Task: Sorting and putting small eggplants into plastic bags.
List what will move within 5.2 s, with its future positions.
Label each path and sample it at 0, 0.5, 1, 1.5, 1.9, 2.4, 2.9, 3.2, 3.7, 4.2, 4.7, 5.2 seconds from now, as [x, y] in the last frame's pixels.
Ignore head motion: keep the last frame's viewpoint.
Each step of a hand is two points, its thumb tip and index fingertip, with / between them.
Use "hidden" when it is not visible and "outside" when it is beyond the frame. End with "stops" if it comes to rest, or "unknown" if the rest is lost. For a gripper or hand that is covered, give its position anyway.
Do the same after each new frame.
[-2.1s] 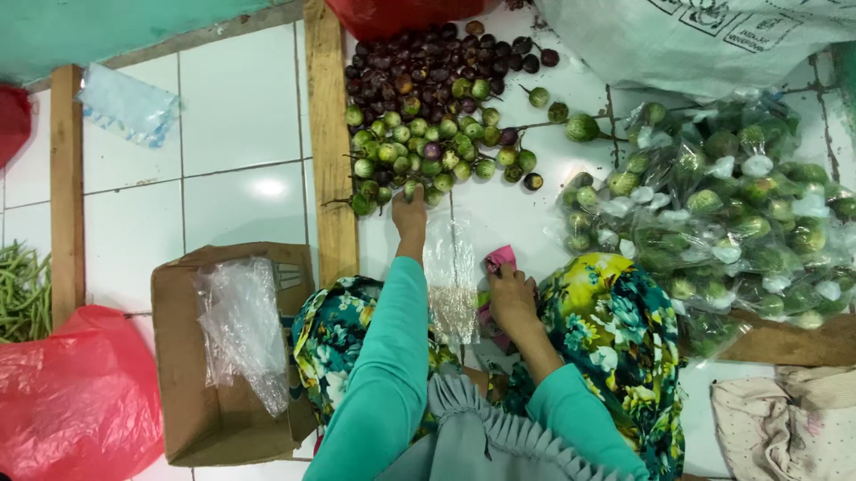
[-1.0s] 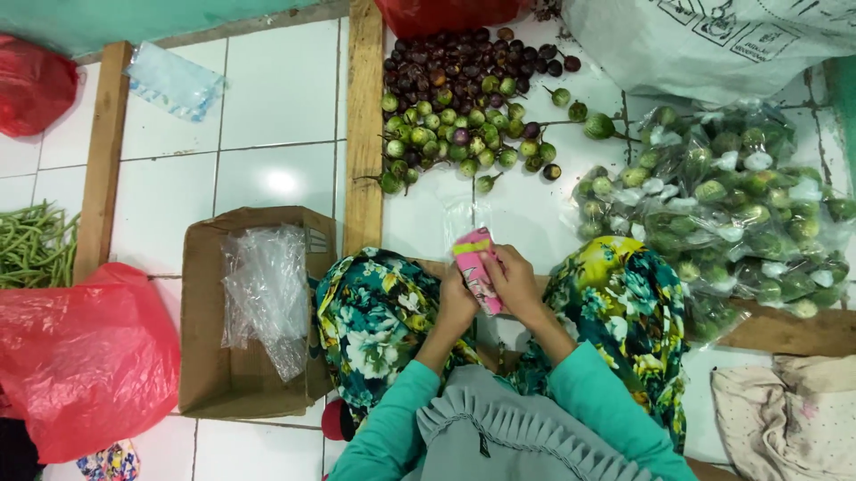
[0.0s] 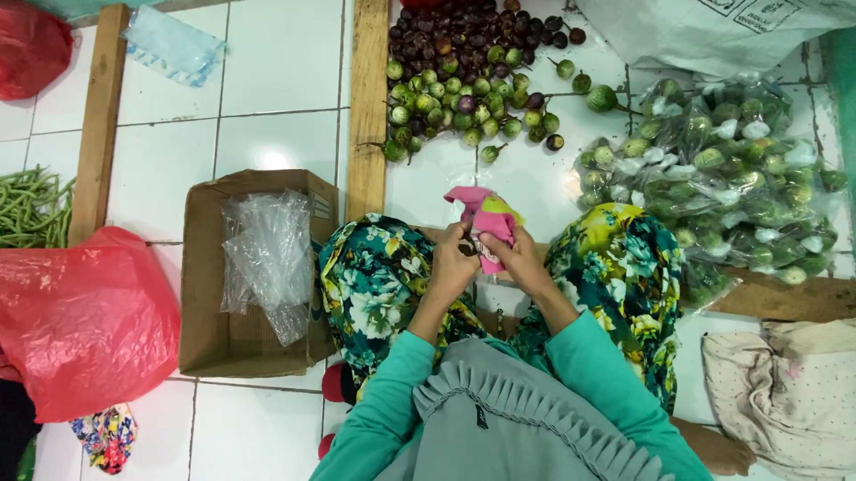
pink and yellow cloth: [488, 223] [496, 223] [508, 215] [513, 212] [510, 218] [509, 219] [506, 220] [507, 214] [505, 220] [540, 206] stops
small clear plastic bag: [465, 187] [465, 187] [465, 187] [465, 187] [465, 187] [465, 187] [465, 187] [465, 187] [465, 187] [465, 187] [465, 187] [472, 226]
small green eggplant: [468, 244] [473, 245] [475, 238] [483, 239] [487, 244] [481, 240] [485, 245] [476, 241] [479, 242] [459, 232] [473, 252] [520, 219]
left hand: [484, 249]/[472, 224] [487, 245]/[474, 218] [489, 250]/[459, 205] [492, 257]/[465, 205] [496, 258]/[465, 204] [491, 255]/[458, 201] [497, 257]/[465, 202] [492, 252]/[454, 200] [498, 255]/[453, 203] [469, 239]/[433, 207] [470, 246]/[465, 238] [470, 277]/[473, 266]
right hand: [486, 235]/[487, 218] [487, 230]/[492, 212] [505, 230]/[496, 231] [511, 223]/[504, 223] [502, 222]/[504, 218] [503, 225]/[502, 221] [501, 224]/[508, 212] [503, 230]/[491, 235] [495, 238]/[494, 234] [526, 215]/[536, 210] [467, 269]/[465, 234] [508, 232]/[516, 203]

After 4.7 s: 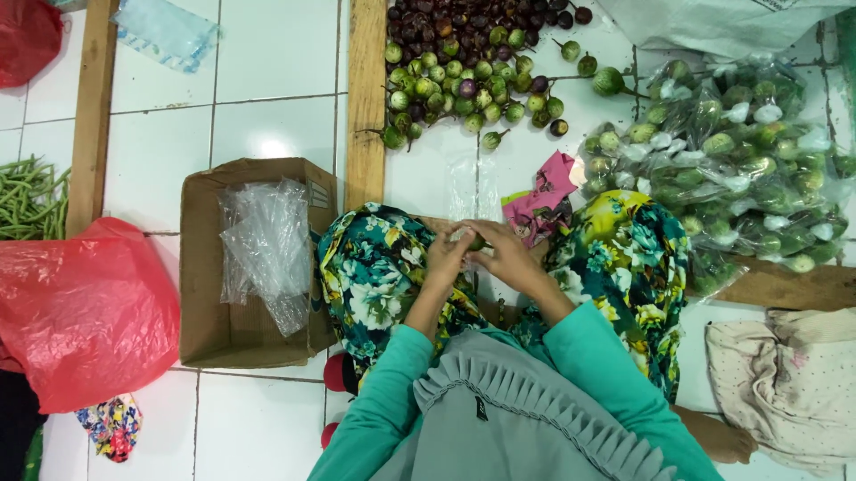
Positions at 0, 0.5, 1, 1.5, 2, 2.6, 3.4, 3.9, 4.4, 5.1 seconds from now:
pink and yellow cloth: [542, 198] [542, 198] [542, 198] [542, 198] [542, 198] [542, 198] [542, 198] [563, 176] [530, 178] [558, 133]
small clear plastic bag: [472, 198] [470, 214] [469, 233] [468, 228] [459, 231] [463, 235] [481, 229] [475, 208] [469, 216] [464, 223]
small green eggplant: [473, 240] [521, 206] [497, 221] [513, 211] [488, 229] [491, 221] [480, 224] [464, 205] hidden hidden
left hand: [470, 234]/[465, 226] [470, 265]/[473, 254] [483, 231]/[480, 226] [480, 233]/[487, 226] [475, 220]/[476, 212] [474, 218]/[483, 212] [455, 209]/[456, 199] [451, 195]/[455, 185] [450, 170]/[460, 170] [490, 148]/[491, 124]
right hand: [468, 259]/[465, 223] [509, 220]/[517, 190] [496, 232]/[491, 210] [511, 219]/[512, 198] [481, 245]/[490, 212] [490, 228]/[491, 206] [501, 213]/[492, 185] [534, 221]/[526, 186] [525, 193]/[529, 174] [551, 155]/[559, 145]

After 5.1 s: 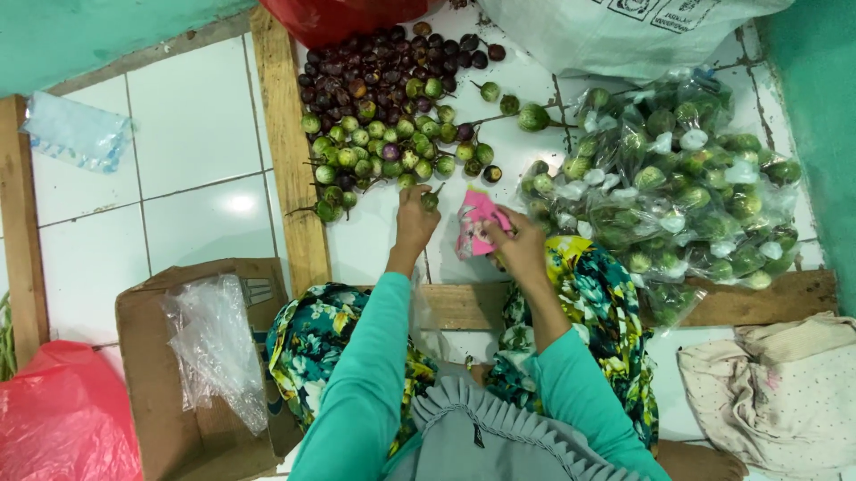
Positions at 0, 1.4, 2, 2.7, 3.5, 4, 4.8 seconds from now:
pink and yellow cloth: [479, 224] [485, 284] [477, 298] [469, 309] [499, 280] [474, 293] [489, 285]
small green eggplant: [428, 200] [452, 314] [449, 330] [441, 342] [460, 335] [450, 328] [459, 334]
left hand: [431, 209]/[427, 186] [464, 318]/[422, 273] [481, 339]/[418, 280] [476, 346]/[403, 291] [478, 338]/[417, 286] [475, 335]/[420, 294] [472, 339]/[402, 293]
right hand: [487, 223]/[495, 207] [501, 286]/[490, 275] [486, 305]/[480, 292] [464, 322]/[472, 293] [507, 288]/[515, 269] [480, 305]/[483, 281] [493, 292]/[496, 266]

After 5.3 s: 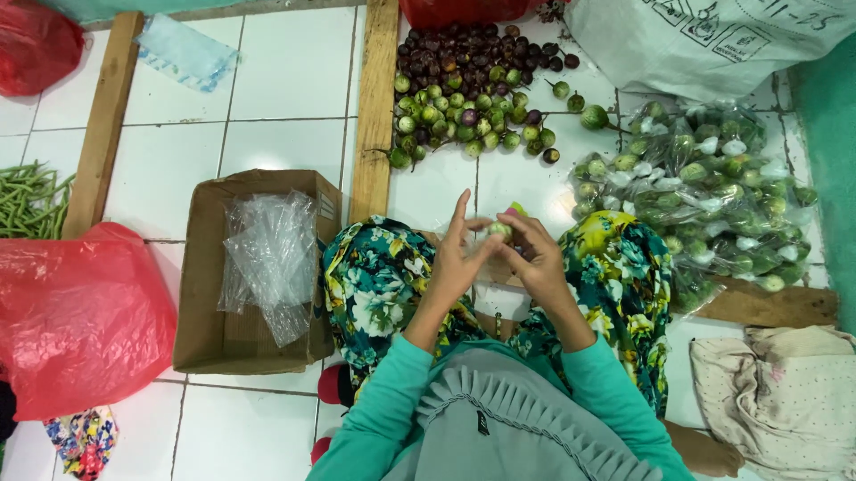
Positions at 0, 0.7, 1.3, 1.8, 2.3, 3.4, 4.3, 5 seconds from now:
pink and yellow cloth: [516, 222] [516, 222] [516, 222] [516, 222] [515, 222] hidden [541, 192] [545, 218]
small clear plastic bag: [455, 244] [460, 249] [456, 249] [462, 228] [452, 232] stops
small green eggplant: [499, 231] [478, 273] [457, 226] [448, 218] hidden hidden hidden hidden
small purple eggplant: [550, 155] [550, 155] [550, 155] [550, 155] [550, 155] hidden [512, 166] [509, 214]
left hand: [500, 240]/[464, 190] [477, 283]/[447, 237] [447, 224]/[445, 218] [439, 215]/[441, 208] [458, 190]/[454, 192] [530, 167]/[535, 159] [507, 178]/[506, 160] [511, 231]/[491, 178]
right hand: [498, 246]/[499, 217] [484, 282]/[470, 263] [455, 237]/[456, 215] [501, 220]/[494, 207] [510, 243]/[507, 219] [476, 237]/[485, 213] [547, 206]/[547, 197] [571, 224]/[569, 219]

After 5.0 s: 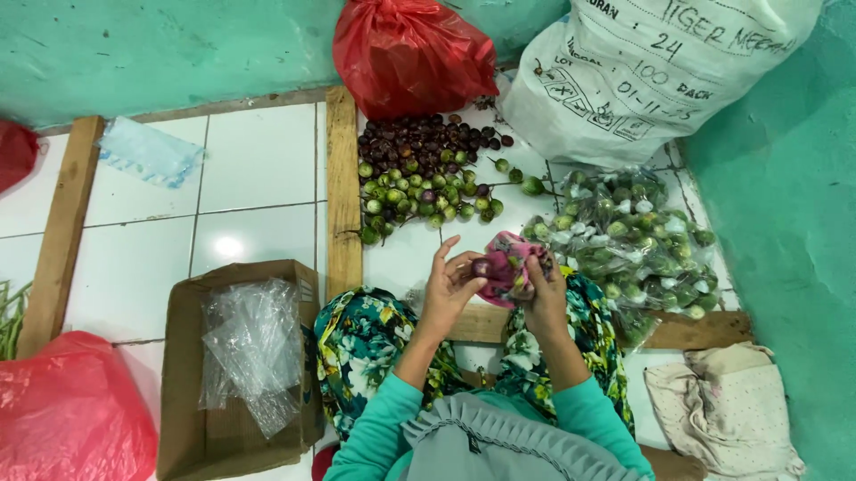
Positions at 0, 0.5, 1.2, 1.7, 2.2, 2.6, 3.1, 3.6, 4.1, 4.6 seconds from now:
pink and yellow cloth: [510, 266] [506, 264] [470, 272] [469, 272] [463, 272] [460, 274] [491, 266] [452, 268] stops
small clear plastic bag: [413, 298] [413, 298] [413, 298] [413, 298] [413, 298] [413, 298] [413, 298] [446, 298] [440, 297] [430, 289]
small purple eggplant: [481, 267] [484, 272] [467, 280] [468, 282] [465, 285] [465, 291] [480, 284] [481, 279] [438, 311] [419, 279]
left hand: [484, 280]/[459, 236] [490, 283]/[460, 237] [484, 288]/[456, 238] [484, 289]/[451, 241] [481, 294]/[454, 248] [480, 295]/[451, 245] [487, 299]/[447, 245] [453, 303]/[431, 260] [438, 323]/[416, 295] [415, 279]/[403, 250]
right hand: [529, 267]/[527, 263] [523, 254]/[521, 247] [474, 282]/[473, 268] [476, 286]/[474, 270] [472, 285]/[472, 261] [477, 284]/[481, 258] [496, 282]/[503, 265] [484, 282]/[479, 269] [442, 323]/[434, 304] [426, 276]/[418, 259]

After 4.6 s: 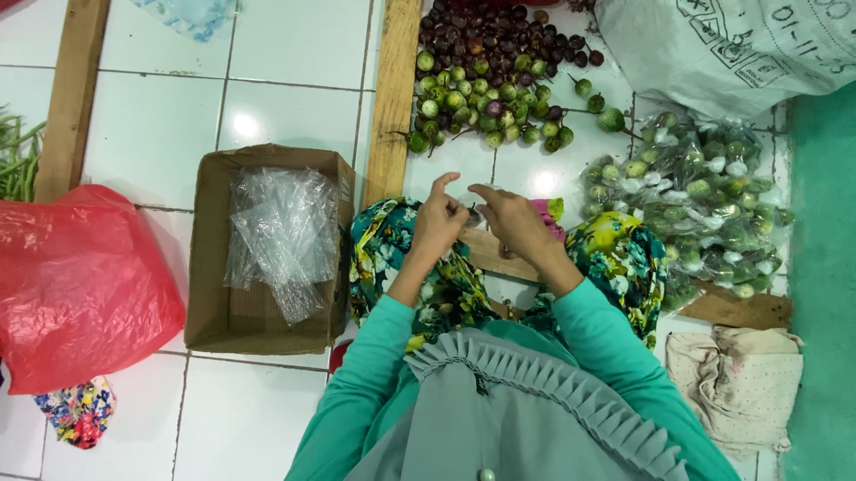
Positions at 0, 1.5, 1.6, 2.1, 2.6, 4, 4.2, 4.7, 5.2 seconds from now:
small clear plastic bag: [469, 222] [502, 236] [506, 230] [503, 254] [500, 267] [458, 311] [462, 299] [492, 258] [492, 236]
left hand: [462, 211]/[454, 175] [504, 258]/[509, 258] [505, 261]/[508, 274] [508, 298]/[507, 301] [496, 297]/[503, 301] [487, 297]/[481, 306] [485, 305]/[472, 308] [502, 259]/[506, 224] [491, 229]/[486, 222]
right hand: [479, 213]/[473, 190] [512, 223]/[507, 188] [535, 219]/[535, 183] [520, 233]/[517, 216] [526, 255]/[528, 200] [497, 297]/[471, 266] [496, 305]/[493, 288] [495, 241]/[493, 243] [493, 247]/[494, 231]

